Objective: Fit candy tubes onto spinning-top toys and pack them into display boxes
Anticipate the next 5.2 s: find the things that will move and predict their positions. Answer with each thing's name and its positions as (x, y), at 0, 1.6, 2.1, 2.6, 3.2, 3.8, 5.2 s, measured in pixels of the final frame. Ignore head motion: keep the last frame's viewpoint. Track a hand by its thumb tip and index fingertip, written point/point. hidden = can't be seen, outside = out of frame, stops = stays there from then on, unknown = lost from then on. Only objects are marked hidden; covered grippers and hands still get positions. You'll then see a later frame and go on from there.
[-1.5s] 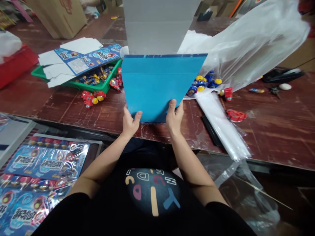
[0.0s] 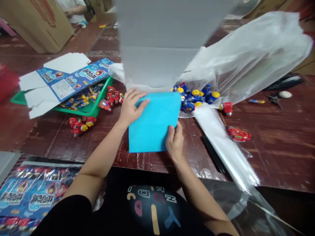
light blue cardboard insert: (154, 122) (145, 121) stops
blue spinning-top toy: hidden (194, 107) (155, 117) (134, 121) (135, 122) (148, 105) (131, 101)
candy tube with yellow cap: hidden hidden hidden hidden (119, 127) (131, 109) hidden
left hand: (148, 100)/(147, 93) (136, 126)/(138, 119) (83, 130)/(81, 125) (91, 102)/(90, 101) (123, 129)/(124, 128) (136, 147)/(136, 131) (88, 105)/(85, 99)
right hand: (172, 126)/(174, 118) (184, 111)/(195, 98) (150, 125)/(149, 112) (131, 129)/(131, 118) (130, 131)/(127, 119) (137, 112)/(140, 106) (180, 107)/(183, 95)

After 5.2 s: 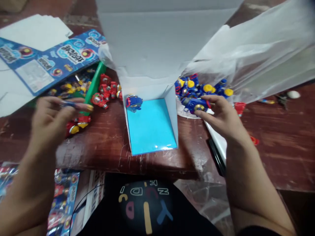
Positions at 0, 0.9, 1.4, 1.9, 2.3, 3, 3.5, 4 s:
blue spinning-top toy: (196, 105) (150, 140) (154, 138) (154, 130) (142, 121) (136, 117) stops
blue spinning-top toy: hidden hidden hidden hidden hidden (194, 94) (170, 141) (161, 147)
candy tube with yellow cap: (78, 106) (124, 143) (130, 142) (129, 136) hidden hidden hidden hidden
candy tube with yellow cap: hidden hidden hidden hidden hidden (80, 91) (137, 147) (138, 153)
left hand: (73, 109)/(67, 100) (127, 143)/(129, 139) (132, 149)/(135, 134) (133, 148)/(128, 126) (149, 154)/(151, 143) (86, 98)/(81, 94) (138, 152)/(142, 144) (140, 157)/(144, 146)
right hand: (193, 111)/(197, 96) (145, 150)/(143, 135) (149, 146)/(148, 131) (149, 138)/(147, 123) (143, 125)/(135, 123) (189, 96)/(193, 82) (171, 151)/(174, 133) (151, 162)/(155, 139)

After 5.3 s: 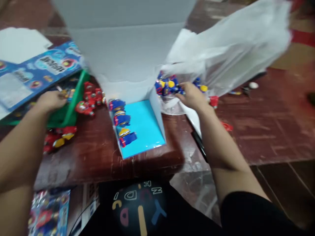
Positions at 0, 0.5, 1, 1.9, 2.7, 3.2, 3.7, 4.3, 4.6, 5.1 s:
blue spinning-top toy: hidden (168, 86) (179, 109) (144, 152) (148, 168) (156, 172) (161, 175) (160, 146) (155, 158) (133, 156)
candy tube with yellow cap: hidden hidden (85, 120) (124, 150) (119, 170) (133, 181) (135, 180) (144, 156) (137, 160) hidden
right hand: (175, 96)/(178, 86) (164, 88)/(168, 83) (174, 118)/(172, 102) (160, 180)/(144, 128) (148, 177)/(144, 163) (149, 186)/(150, 173) (156, 185)/(157, 168) (163, 138)/(157, 136) (151, 167)/(150, 155) (130, 168)/(124, 157)

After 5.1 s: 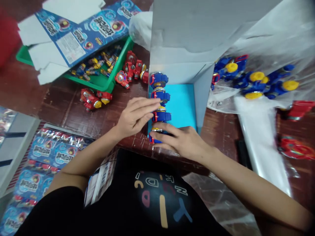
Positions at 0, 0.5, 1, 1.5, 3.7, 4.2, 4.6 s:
blue spinning-top toy: hidden (247, 72) (250, 62) (238, 94) (203, 138) stops
blue spinning-top toy: hidden hidden hidden hidden (206, 84) (253, 104) (238, 122)
candy tube with yellow cap: hidden hidden (123, 73) (155, 79) hidden hidden hidden
candy tube with yellow cap: hidden hidden hidden hidden (124, 62) (201, 98) (209, 119)
left hand: (151, 112)/(161, 103) (108, 75)/(107, 73) (123, 77)/(125, 66) (171, 92)/(171, 75) (120, 73)/(119, 60) (180, 110)/(184, 101) (198, 125)/(204, 116)
right hand: (154, 145)/(150, 133) (230, 77)/(236, 68) (238, 66)/(252, 54) (214, 112)/(217, 86) (206, 92)/(205, 82) (244, 110)/(265, 90) (224, 129)/(256, 113)

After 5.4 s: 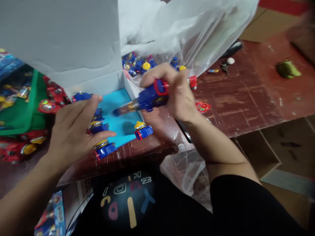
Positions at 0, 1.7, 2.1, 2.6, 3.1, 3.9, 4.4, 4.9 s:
blue spinning-top toy: (154, 96) (127, 121) stops
red spinning-top toy: hidden (14, 140) (46, 128) (72, 125) (101, 98) hidden hidden hidden
red spinning-top toy: hidden hidden hidden hidden hidden (44, 113) (59, 105) outside
candy tube with yellow cap: (125, 109) (124, 126) stops
candy tube with yellow cap: hidden hidden (42, 141) (64, 141) (96, 103) hidden hidden hidden
stack of flat printed display boxes: (7, 66) (7, 66) (7, 66) (7, 66) (7, 66) outside outside outside
right hand: (163, 84)/(139, 96) (34, 150)/outside (49, 145)/(33, 124) (62, 145)/(67, 122) (88, 90)/(102, 91) (53, 122)/(50, 103) (51, 118)/(52, 100) (6, 142)/outside

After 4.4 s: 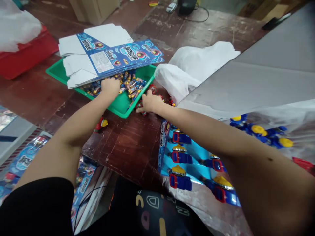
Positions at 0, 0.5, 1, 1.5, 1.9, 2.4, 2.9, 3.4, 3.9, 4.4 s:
red spinning-top toy: (147, 105) (165, 123) (206, 162) (244, 170) (205, 150) (199, 144) stops
red spinning-top toy: hidden hidden (148, 101) (148, 101) (148, 101) (148, 101) (150, 104) (174, 129) (207, 155) (269, 185)
candy tube with yellow cap: hidden (136, 126) (157, 150) (195, 164) hidden hidden hidden hidden hidden hidden
candy tube with yellow cap: hidden hidden hidden hidden hidden hidden (120, 86) (141, 133) (172, 157) (226, 179)
left hand: (121, 86)/(119, 85) (133, 132)/(139, 124) (163, 155)/(157, 147) (179, 165)/(203, 153) (187, 166)/(199, 158) (125, 88)/(127, 86) (122, 92)/(122, 87) (143, 138)/(149, 129) (167, 160)/(182, 151) (201, 174)/(238, 180)
right hand: (137, 111)/(143, 98) (162, 137)/(155, 106) (191, 177)/(203, 157) (248, 192)/(234, 151) (204, 143)/(195, 139) (186, 126)/(196, 121) (144, 104)/(144, 99) (165, 139)/(162, 120) (197, 165)/(195, 141) (266, 177)/(246, 160)

